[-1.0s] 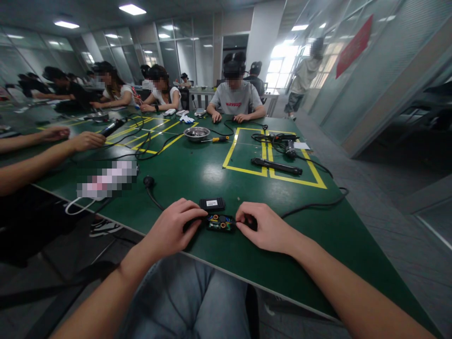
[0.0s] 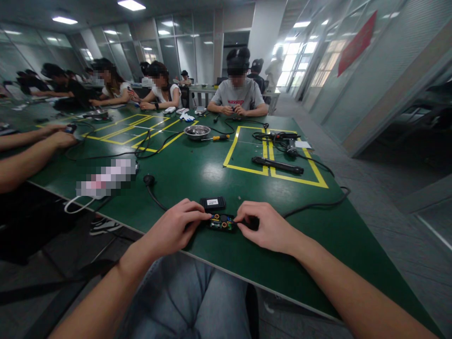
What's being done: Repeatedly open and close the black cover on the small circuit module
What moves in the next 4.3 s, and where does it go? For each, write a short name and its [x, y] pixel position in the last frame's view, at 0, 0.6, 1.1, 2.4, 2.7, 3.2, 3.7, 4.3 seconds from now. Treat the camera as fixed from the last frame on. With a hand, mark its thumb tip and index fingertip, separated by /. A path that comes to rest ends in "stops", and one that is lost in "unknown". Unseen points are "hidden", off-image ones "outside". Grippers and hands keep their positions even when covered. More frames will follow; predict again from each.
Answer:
black cover with white label: [213, 202] [210, 203] [221, 219] [216, 202] [217, 201] [217, 201] [217, 201] [220, 220]
left hand: [200, 219]/[214, 220] [213, 206]/[219, 200] [221, 225]/[231, 219] [213, 206]/[215, 203] [204, 226]/[209, 215] [198, 220]/[203, 220] [202, 213]/[206, 218] [212, 224]/[226, 217]
right hand: [239, 225]/[237, 228] [238, 227]/[236, 218] [234, 233]/[227, 208] [229, 229]/[229, 219] [230, 230]/[227, 217] [236, 226]/[231, 219] [238, 224]/[239, 227] [238, 225]/[234, 216]

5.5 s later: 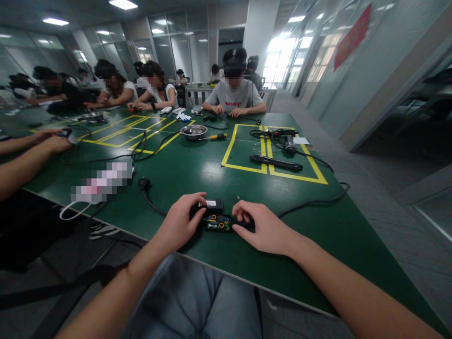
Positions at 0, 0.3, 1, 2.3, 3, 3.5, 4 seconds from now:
black cover with white label: [210, 204] [211, 205] [211, 205] [221, 221] [221, 220] [207, 204] [213, 204]
left hand: [202, 208]/[206, 207] [204, 217]/[207, 218] [201, 222]/[203, 226] [213, 228]/[224, 220] [213, 229]/[223, 221] [200, 210]/[205, 205] [203, 226]/[209, 219]

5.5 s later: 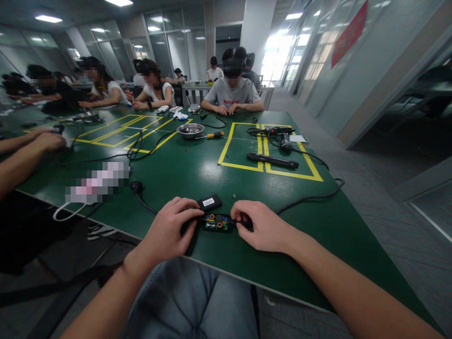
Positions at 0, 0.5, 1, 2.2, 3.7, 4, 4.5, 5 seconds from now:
black cover with white label: [208, 202] [208, 202] [206, 201] [218, 218] [212, 206] stops
left hand: [195, 218]/[204, 217] [198, 220]/[207, 224] [209, 203]/[213, 199] [213, 226]/[227, 218] [198, 224]/[200, 219] [201, 226]/[207, 214] [192, 221]/[197, 225] [195, 217]/[199, 223]
right hand: [240, 225]/[236, 224] [234, 223]/[234, 226] [238, 223]/[238, 226] [225, 229]/[224, 218] [227, 229]/[230, 220] [227, 231]/[230, 221] [235, 223]/[237, 224] [235, 224]/[238, 225]

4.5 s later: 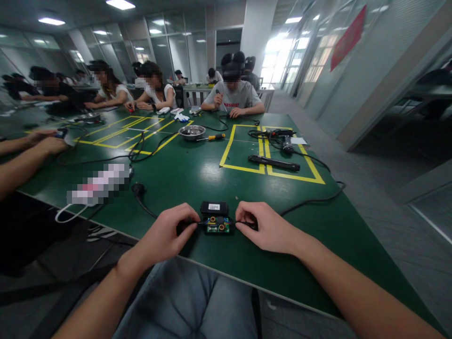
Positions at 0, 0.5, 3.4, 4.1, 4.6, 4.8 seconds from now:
black cover with white label: [215, 208] [215, 208] [220, 221] [219, 215] [218, 202] [218, 202]
left hand: [194, 223]/[199, 227] [198, 219]/[201, 225] [212, 225]/[225, 220] [209, 220]/[221, 213] [209, 205]/[214, 202] [204, 210]/[208, 204]

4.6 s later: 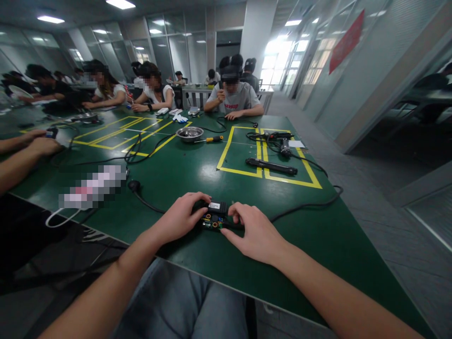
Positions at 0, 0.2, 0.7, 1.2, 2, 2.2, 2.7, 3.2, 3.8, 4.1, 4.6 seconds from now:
black cover with white label: [214, 207] [214, 207] [214, 207] [214, 207] [215, 224] [215, 224] [211, 204] [213, 209] [213, 209] [213, 210] [214, 227]
small circuit module with cable: [213, 223] [211, 223] [211, 227] [213, 226] [215, 232] [215, 232] [214, 226] [213, 229] [213, 231] [214, 231] [215, 235]
left hand: [205, 209]/[211, 207] [200, 215]/[204, 209] [196, 225]/[200, 217] [196, 216]/[200, 221] [206, 229]/[221, 224] [207, 229]/[220, 224] [205, 211]/[209, 206] [199, 233]/[205, 219] [191, 225]/[192, 233] [200, 217]/[204, 221] [207, 229]/[219, 221]
right hand: [225, 232]/[228, 221] [224, 232]/[223, 219] [228, 232]/[225, 223] [234, 228]/[236, 231] [234, 229]/[235, 229] [232, 235]/[228, 223] [225, 235]/[225, 215] [224, 237]/[222, 224] [236, 232]/[237, 233] stops

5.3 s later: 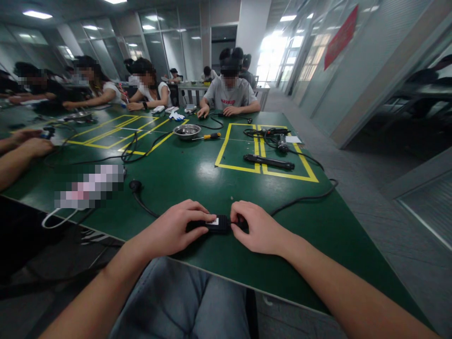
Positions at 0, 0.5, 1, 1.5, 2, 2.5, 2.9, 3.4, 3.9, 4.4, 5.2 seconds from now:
black cover with white label: [215, 223] [213, 208] [212, 207] [212, 207] [212, 207] [211, 205] [215, 223] [214, 222] [210, 208] stops
left hand: [207, 228]/[219, 222] [206, 211]/[214, 207] [201, 232]/[205, 218] [191, 224]/[196, 228] [193, 222]/[197, 228] [205, 208]/[216, 206] [207, 225]/[219, 219] [207, 228]/[219, 222] [204, 211]/[211, 207] [203, 233]/[205, 221] [191, 227]/[194, 231]
right hand: [234, 227]/[237, 226] [232, 228]/[233, 225] [226, 235]/[224, 222] [234, 227]/[234, 227] [233, 226]/[236, 229] [233, 226]/[236, 228] [231, 225]/[235, 227] [232, 226]/[235, 227] [228, 231]/[223, 219] [224, 236]/[223, 223] [233, 228]/[235, 228]

